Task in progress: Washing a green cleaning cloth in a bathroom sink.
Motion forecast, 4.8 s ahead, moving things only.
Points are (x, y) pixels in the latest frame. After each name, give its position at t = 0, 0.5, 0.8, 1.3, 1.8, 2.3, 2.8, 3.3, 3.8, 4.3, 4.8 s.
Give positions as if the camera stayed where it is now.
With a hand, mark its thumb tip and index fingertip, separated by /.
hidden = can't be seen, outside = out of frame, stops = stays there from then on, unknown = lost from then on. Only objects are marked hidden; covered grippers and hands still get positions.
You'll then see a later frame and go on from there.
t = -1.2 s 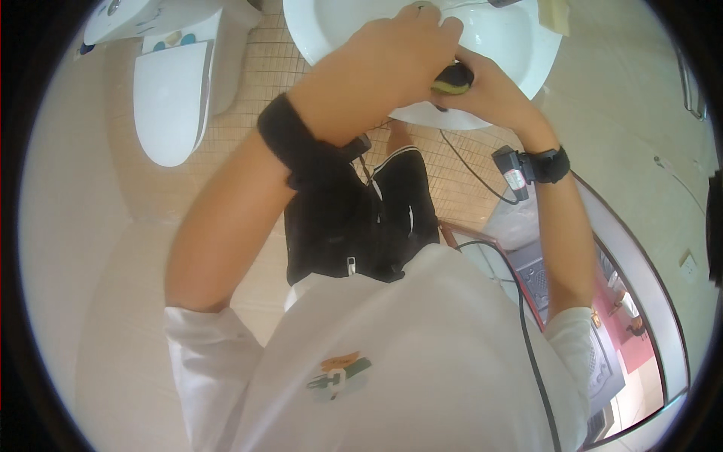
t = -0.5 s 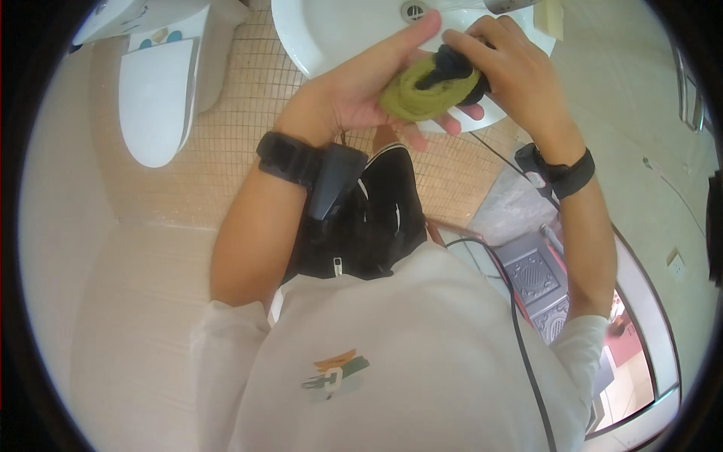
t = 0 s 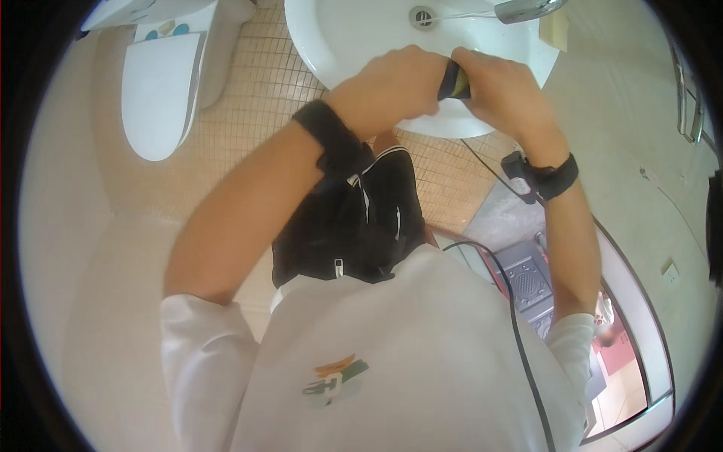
green and black cleaning cloth: (454, 80) (460, 67) (452, 79) (441, 82) (432, 125) (450, 87) (445, 74) (476, 66) (453, 71) (449, 67) (460, 54)
left hand: (435, 113)/(433, 87) (452, 52)/(450, 47) (421, 80)/(446, 56) (412, 27)/(438, 82) (436, 173)/(434, 159) (432, 98)/(436, 72) (418, 73)/(430, 53) (473, 89)/(450, 55) (445, 22)/(452, 66) (426, 12)/(431, 33) outside/(444, 11)
right hand: (469, 80)/(457, 62) (435, 84)/(436, 72) (439, 93)/(444, 75) (476, 81)/(472, 48) (457, 97)/(430, 75) (467, 89)/(462, 72) (429, 86)/(438, 67) (469, 80)/(473, 55) (491, 66)/(489, 57) (460, 75)/(467, 59) (436, 78)/(438, 72)

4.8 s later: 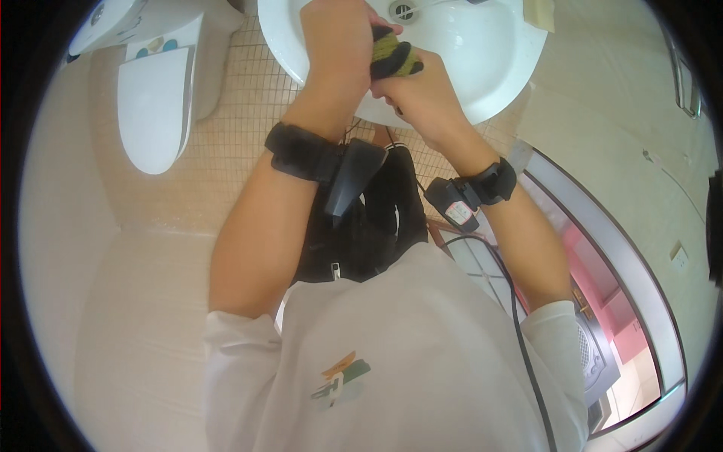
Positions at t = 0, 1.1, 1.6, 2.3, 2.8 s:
green and black cleaning cloth: (392, 56) (445, 94) (503, 110) (542, 135) (475, 229)
left hand: outside/(364, 16) (321, 19)/(314, 18) (372, 5)/outside outside (345, 6)/outside
right hand: (372, 87)/(376, 79) (449, 114)/(449, 97) (492, 127)/(498, 108) (526, 146)/(533, 134) (471, 242)/(474, 243)

